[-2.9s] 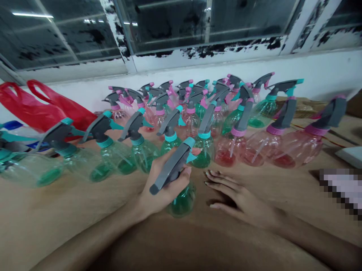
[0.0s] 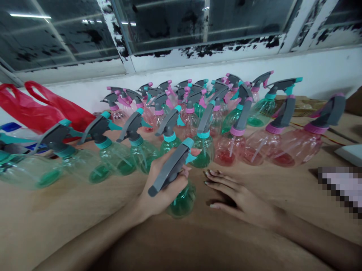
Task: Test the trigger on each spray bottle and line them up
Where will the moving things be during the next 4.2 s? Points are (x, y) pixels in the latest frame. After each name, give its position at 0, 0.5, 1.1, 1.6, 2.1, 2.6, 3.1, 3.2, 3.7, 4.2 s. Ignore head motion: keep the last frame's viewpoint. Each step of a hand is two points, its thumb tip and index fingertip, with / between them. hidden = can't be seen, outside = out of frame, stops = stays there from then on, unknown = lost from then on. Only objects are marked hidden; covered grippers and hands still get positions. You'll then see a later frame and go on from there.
green spray bottle with grey and teal trigger: (178, 185) (178, 185) (178, 185) (178, 185) (178, 187) (178, 188) (167, 199) (149, 210) (19, 242) (5, 204)
green spray bottle with grey and teal trigger: (77, 157) (77, 157) (77, 157) (77, 157) (77, 157) (77, 157) (77, 157) (77, 157) (77, 157) (78, 167)
left hand: (185, 175)/(190, 168) (185, 174)/(186, 172) (186, 175)/(187, 171) (184, 172)/(191, 169) (187, 170)/(189, 167) (196, 183)/(189, 151) (179, 209)/(173, 184) (163, 218)/(158, 195) (40, 246)/(35, 224) (21, 205)/(9, 195)
right hand: (215, 207)/(205, 184) (216, 207)/(205, 185) (215, 207)/(205, 184) (216, 207)/(206, 185) (215, 208)/(205, 184) (214, 208)/(205, 185) (208, 209)/(201, 185) (201, 212)/(195, 187) (93, 230)/(104, 195) (25, 170)/(20, 148)

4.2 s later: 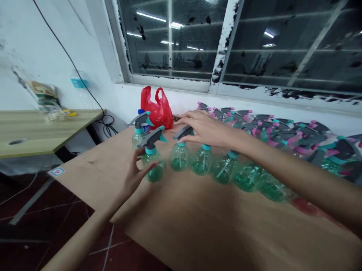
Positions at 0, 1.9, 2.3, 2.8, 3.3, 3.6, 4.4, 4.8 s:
green spray bottle with grey and teal trigger: (152, 156) (160, 138) stops
green spray bottle with grey and teal trigger: (180, 149) (197, 196) (240, 196) (275, 205) (271, 209) (271, 210) (267, 211) (268, 209)
left hand: (156, 160)/(150, 151) (204, 216)/(195, 185) (271, 226)/(248, 189) (336, 236)/(302, 197) (349, 212)/(336, 192) (337, 206)/(335, 192) (325, 204)/(326, 193) (324, 204)/(330, 191)
right hand: (179, 141)/(176, 127) (207, 210)/(199, 186) (293, 234)/(288, 197) (295, 245)/(292, 199) (283, 253)/(281, 196) (282, 255)/(285, 194) stops

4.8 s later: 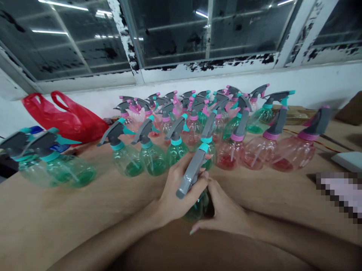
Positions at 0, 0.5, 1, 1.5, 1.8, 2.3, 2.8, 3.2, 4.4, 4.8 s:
left hand: (206, 175)/(211, 159) (203, 176)/(211, 159) (198, 176)/(205, 171) (198, 174)/(208, 162) (199, 176)/(206, 163) (199, 173)/(207, 165) (199, 175)/(206, 161) (198, 174)/(206, 161) (199, 171)/(205, 159) (199, 171)/(207, 159)
right hand: (194, 235)/(195, 176) (193, 235)/(194, 173) (192, 237)/(191, 175) (214, 230)/(204, 186) (220, 219)/(208, 189) (220, 216)/(208, 189) stops

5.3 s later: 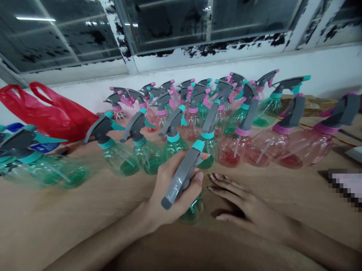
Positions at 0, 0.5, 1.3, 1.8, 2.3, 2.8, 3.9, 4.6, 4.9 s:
left hand: (201, 174)/(208, 160) (202, 175)/(206, 162) (201, 175)/(207, 162) (198, 176)/(202, 175) (199, 172)/(204, 159) (199, 170)/(204, 159) (197, 174)/(203, 165) (198, 171)/(203, 158) (199, 171)/(203, 160)

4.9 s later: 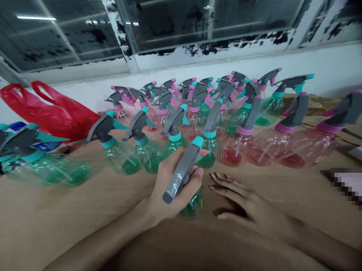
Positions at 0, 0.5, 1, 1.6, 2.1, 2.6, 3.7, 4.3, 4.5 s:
green spray bottle with grey and teal trigger: (187, 188) (187, 188) (187, 188) (187, 188) (187, 188) (187, 188) (176, 198) (69, 179) (76, 169)
left hand: (201, 170)/(205, 159) (201, 169)/(206, 157) (201, 169)/(205, 157) (201, 168)/(205, 159) (200, 167)/(203, 161) (203, 171)/(202, 151) (190, 215)/(178, 179) (86, 187)/(70, 178) (91, 177)/(77, 168)

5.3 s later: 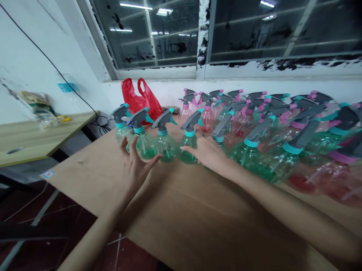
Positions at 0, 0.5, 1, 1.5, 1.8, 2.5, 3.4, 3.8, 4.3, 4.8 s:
green spray bottle with grey and teal trigger: (190, 139) (189, 139) (189, 155) (189, 182) (223, 204) (280, 190) (290, 188) (283, 189) stops
left hand: (161, 155)/(139, 135) (166, 154)/(146, 134) (167, 160)/(147, 135) (205, 181)/(194, 146) (243, 193)/(243, 167) (291, 181)/(311, 166) (302, 180)/(325, 170) (298, 178)/(304, 176) (300, 176)/(313, 162) (295, 175)/(310, 161)
right hand: (183, 147)/(195, 128) (182, 145)/(188, 137) unknown

